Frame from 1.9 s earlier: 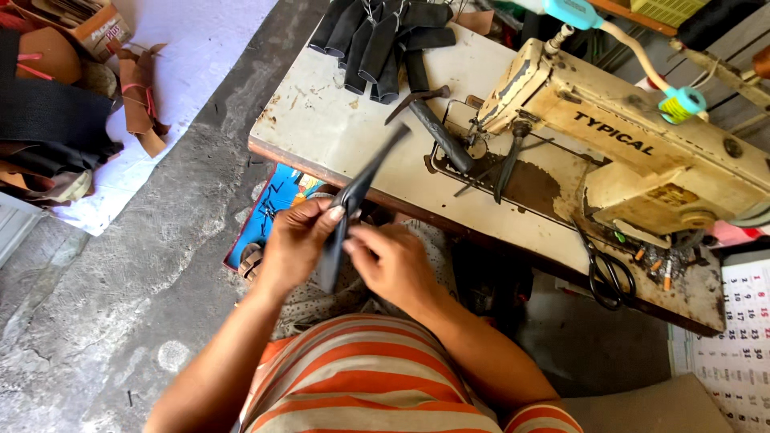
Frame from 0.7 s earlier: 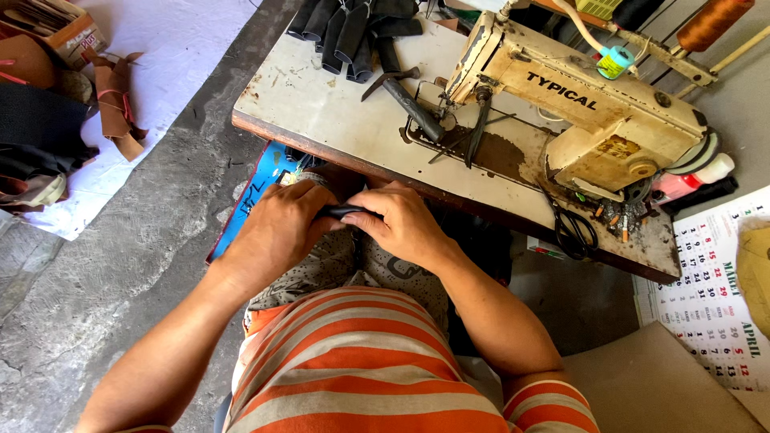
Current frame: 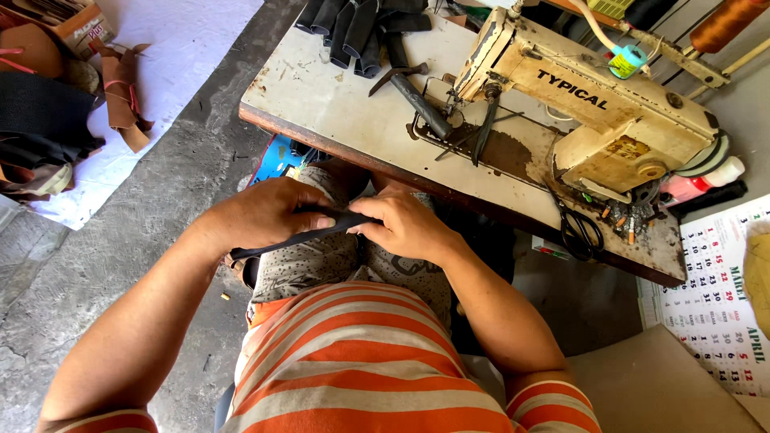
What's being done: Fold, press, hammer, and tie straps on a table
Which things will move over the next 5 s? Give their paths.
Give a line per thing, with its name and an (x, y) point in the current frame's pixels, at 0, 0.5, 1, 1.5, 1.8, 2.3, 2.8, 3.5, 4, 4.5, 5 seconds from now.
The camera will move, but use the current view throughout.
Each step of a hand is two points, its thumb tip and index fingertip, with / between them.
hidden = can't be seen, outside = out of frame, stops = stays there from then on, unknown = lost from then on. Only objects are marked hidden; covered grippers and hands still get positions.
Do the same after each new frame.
black leather strap: (339, 220) (337, 210) (339, 204) (331, 169) (345, 190) (349, 199) (349, 200) (345, 210) (344, 217) (340, 222) (363, 227)
left hand: (332, 219)/(339, 216) (329, 210)/(327, 210) (334, 204)/(337, 194) (338, 176)/(347, 182) (343, 189)/(344, 190) (342, 205)/(341, 205) (350, 208)/(348, 209) (340, 218)/(344, 220) (334, 238)/(342, 231) (340, 244)/(347, 232) (349, 216)/(376, 199)
right hand: (353, 228)/(343, 211) (352, 227)/(348, 229) (354, 208)/(348, 220) (344, 216)/(342, 175) (364, 189)/(360, 158) (373, 191)/(356, 193) (361, 199)/(356, 205) (364, 187)/(349, 210) (365, 201)/(356, 215) (358, 220)/(351, 223) (378, 225)/(362, 206)

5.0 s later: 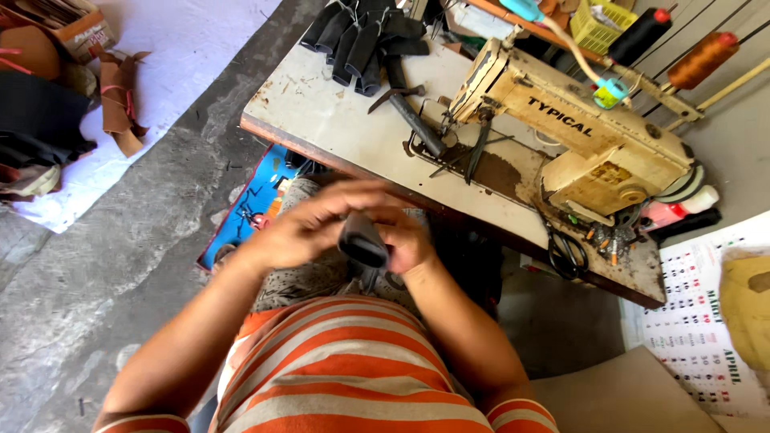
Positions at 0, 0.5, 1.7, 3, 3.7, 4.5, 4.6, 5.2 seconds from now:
black leather strap: (361, 235) (329, 185) (345, 118) (333, 118) (338, 144) (339, 129) (336, 136) (329, 131)
left hand: (349, 222)/(376, 207) (340, 196)/(338, 191) (327, 122)/(333, 115) (303, 121)/(307, 122) (317, 129)/(325, 130) (303, 141)/(309, 134) (317, 140)/(322, 135) (331, 122)/(334, 119)
right hand: (375, 234)/(360, 215) (376, 200)/(391, 190) (364, 118)/(365, 111) (391, 124)/(393, 117) (391, 162)/(357, 129) (400, 141)/(384, 108) (362, 152)/(355, 117) (342, 140)/(341, 142)

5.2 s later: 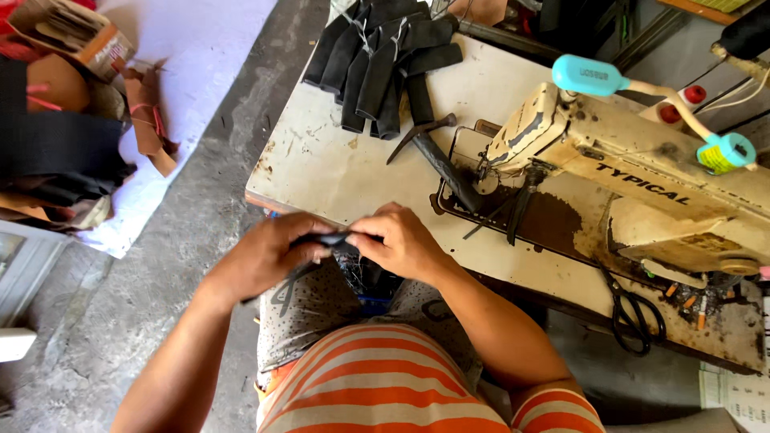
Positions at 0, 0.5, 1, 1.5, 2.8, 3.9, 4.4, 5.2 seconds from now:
black leather strap: (333, 241) (356, 196) (362, 197) (364, 196) (351, 195) (365, 210) (371, 201) (346, 196)
left hand: (332, 244)/(336, 234) (343, 201)/(345, 191) (342, 195)/(343, 196) (338, 196)/(343, 194) (345, 202)/(341, 187) (355, 212)/(367, 202) (363, 190)/(363, 195) (326, 194)/(330, 195)
right hand: (351, 241)/(350, 240) (377, 217)/(369, 199) (357, 253)/(367, 196) (360, 259)/(364, 195) (353, 240)/(363, 187) (374, 213)/(370, 199) (369, 216)/(369, 196) (414, 208)/(406, 192)

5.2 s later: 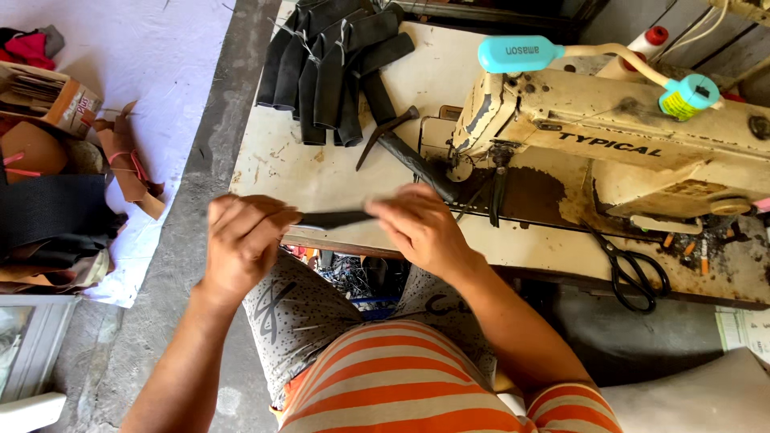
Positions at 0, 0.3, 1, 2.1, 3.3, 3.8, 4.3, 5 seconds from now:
black leather strap: (310, 220) (313, 210) (329, 225) (333, 202) (328, 190) (342, 184) stops
left hand: (291, 221)/(295, 221) (307, 215)/(309, 213) (322, 227)/(319, 220) (342, 231)/(338, 202) (357, 233)/(329, 190) stops
right hand: (381, 218)/(369, 203) (333, 241)/(314, 221) (346, 227)/(332, 223) (353, 237)/(351, 200) (340, 244)/(343, 183) (350, 234)/(359, 184) (353, 221)/(360, 176) (348, 219)/(352, 177)

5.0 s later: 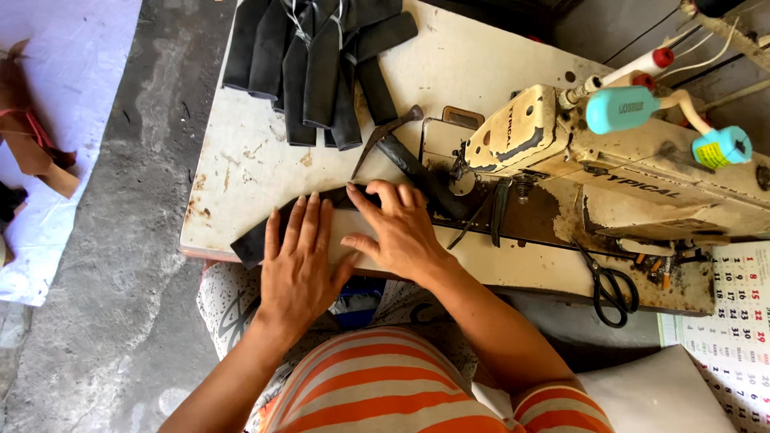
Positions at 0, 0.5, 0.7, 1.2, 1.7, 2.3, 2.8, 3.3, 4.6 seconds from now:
hammer with black handle: (409, 165) (403, 157) (412, 167) (389, 198) (399, 193) (387, 198) (393, 208) (400, 208) (402, 197)
left hand: (358, 253)/(330, 199) (363, 239)/(348, 185) (365, 241)/(347, 186) (366, 248)/(331, 194) (361, 246)/(338, 195) (357, 254)/(328, 204) (358, 255)/(327, 206) (354, 261)/(308, 190) (399, 281)/(365, 202)
right hand: (345, 237)/(350, 187) (409, 183)/(422, 159) (419, 205)/(418, 184) (396, 221)/(402, 205) (403, 218)/(410, 208) (390, 224)/(401, 212) (388, 233)/(399, 223) (385, 239)/(395, 228) (406, 222)/(413, 223)

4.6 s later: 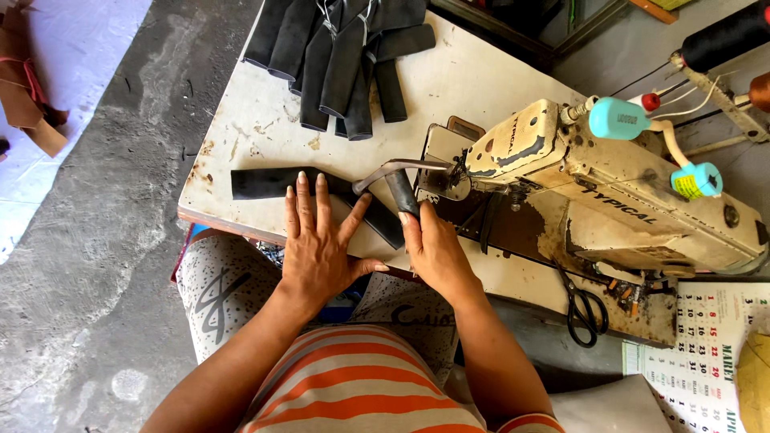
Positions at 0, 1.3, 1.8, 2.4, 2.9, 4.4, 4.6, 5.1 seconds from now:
black leather strap: (332, 185) (327, 183) (325, 183) (321, 185) (330, 188) (369, 252) stops
hammer with black handle: (403, 192) (378, 192) (395, 177) (367, 182) (391, 175) (434, 196) stops
left hand: (391, 272)/(368, 192) (386, 267)/(352, 188) (386, 269)/(350, 188) (381, 269)/(347, 193) (373, 282)/(351, 198) (360, 262)/(366, 247) (362, 260)/(368, 229) (367, 256)/(378, 227)
right hand: (405, 216)/(411, 220) (377, 217)/(394, 214) (376, 207)/(390, 198) (356, 207)/(375, 197) (382, 203)/(399, 199) (386, 243)/(378, 253) (382, 238)/(376, 253) (380, 253)/(379, 246)

